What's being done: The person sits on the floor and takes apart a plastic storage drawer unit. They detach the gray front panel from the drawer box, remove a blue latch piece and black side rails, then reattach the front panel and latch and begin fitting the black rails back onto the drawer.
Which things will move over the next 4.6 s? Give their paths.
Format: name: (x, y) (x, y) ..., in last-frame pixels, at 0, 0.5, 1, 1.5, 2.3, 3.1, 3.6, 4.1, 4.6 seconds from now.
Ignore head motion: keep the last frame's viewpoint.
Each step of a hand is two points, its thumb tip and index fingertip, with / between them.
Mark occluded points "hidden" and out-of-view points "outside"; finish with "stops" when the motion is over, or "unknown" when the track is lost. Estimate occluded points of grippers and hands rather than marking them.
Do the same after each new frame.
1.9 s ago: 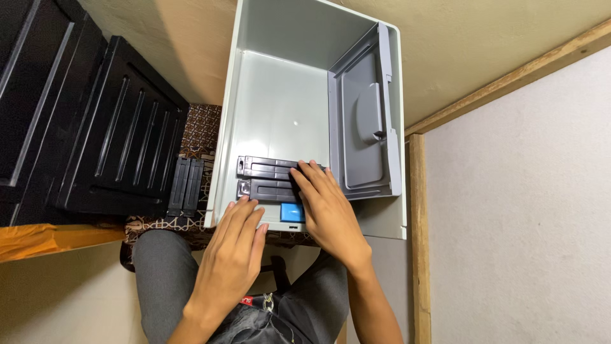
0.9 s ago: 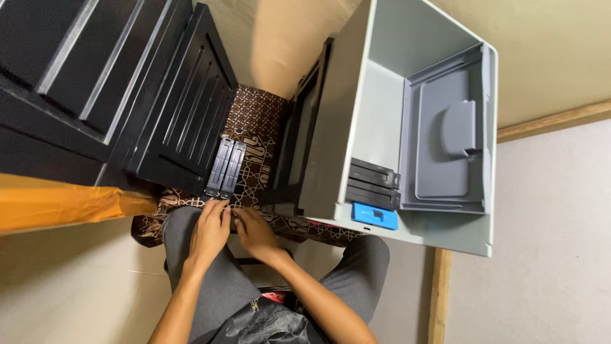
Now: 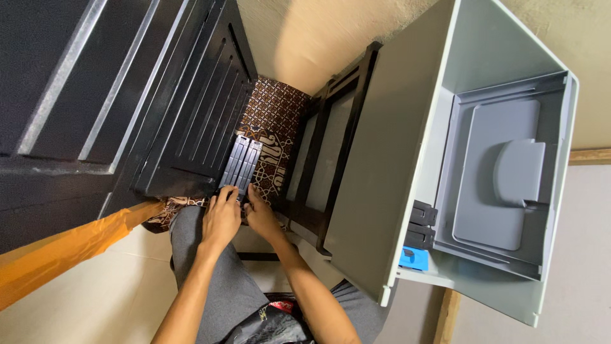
black plastic rail: (248, 168) (248, 168) (248, 172) (241, 193) outside outside (389, 333) (374, 317) (376, 306)
left hand: (237, 204)/(237, 191) (241, 206)/(235, 191) (238, 209)/(235, 194) (231, 212)/(226, 198) outside/(316, 309) outside/(353, 316) outside/(357, 310) (348, 340)/(351, 309) (364, 334)/(364, 304)
right hand: (246, 204)/(251, 183) (246, 192)/(249, 185) (243, 190)/(243, 187) (244, 212)/(243, 204) outside/(337, 326) outside/(360, 325) outside/(379, 342) outside/(397, 334) outside/(394, 322)

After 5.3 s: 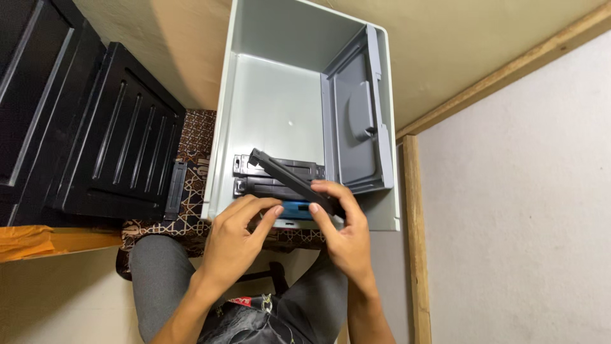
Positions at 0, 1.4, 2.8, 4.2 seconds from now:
black plastic rail: (291, 181) (278, 150) stops
black plastic rail: (176, 189) (176, 189) (176, 189) (189, 213)
left hand: (277, 211)/(278, 202) (272, 216)/(268, 204) (184, 239)/(179, 232) (189, 226)/(187, 221)
right hand: (311, 206)/(312, 188) (302, 176)/(292, 157) (197, 240)/(188, 228) (199, 232)/(203, 221)

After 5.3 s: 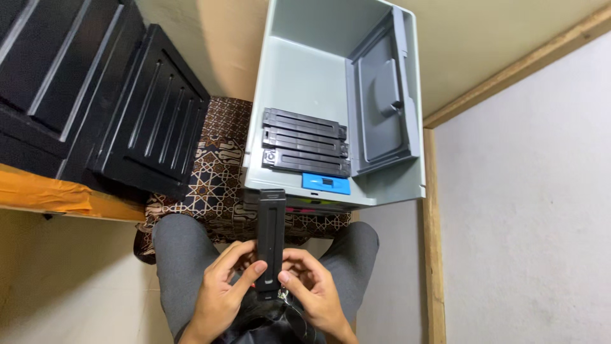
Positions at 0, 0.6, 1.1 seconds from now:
black plastic rail: (270, 241) (292, 237) (290, 227)
left hand: (263, 265)/(263, 247) (287, 254)/(285, 238) (296, 250)/(294, 248)
right hand: (282, 276)/(278, 256) (302, 268)/(297, 251) (299, 264)/(307, 253)

